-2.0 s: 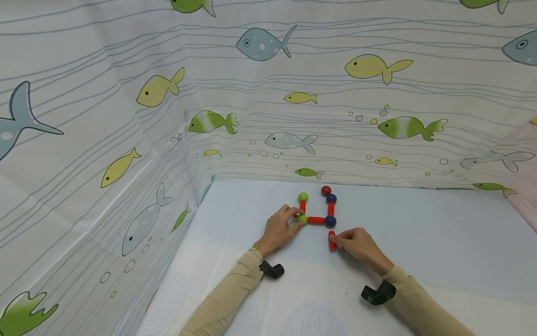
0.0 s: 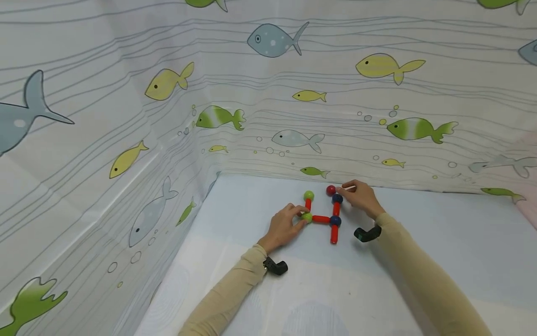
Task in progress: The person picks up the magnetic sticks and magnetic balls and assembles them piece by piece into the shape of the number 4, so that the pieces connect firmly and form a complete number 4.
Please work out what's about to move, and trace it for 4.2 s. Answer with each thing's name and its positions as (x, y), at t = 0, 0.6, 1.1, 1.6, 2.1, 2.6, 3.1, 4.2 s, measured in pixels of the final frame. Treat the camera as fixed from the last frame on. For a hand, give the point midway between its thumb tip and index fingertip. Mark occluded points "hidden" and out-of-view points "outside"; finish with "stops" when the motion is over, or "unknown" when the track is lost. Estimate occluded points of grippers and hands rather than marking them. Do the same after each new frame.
red magnetic ball: (331, 190) (330, 190) (329, 191) (329, 190) (341, 189) (349, 208) (344, 239) (337, 248)
right hand: (337, 190) (326, 190) (325, 190) (326, 188) (338, 190) (344, 210) (341, 242) (333, 251)

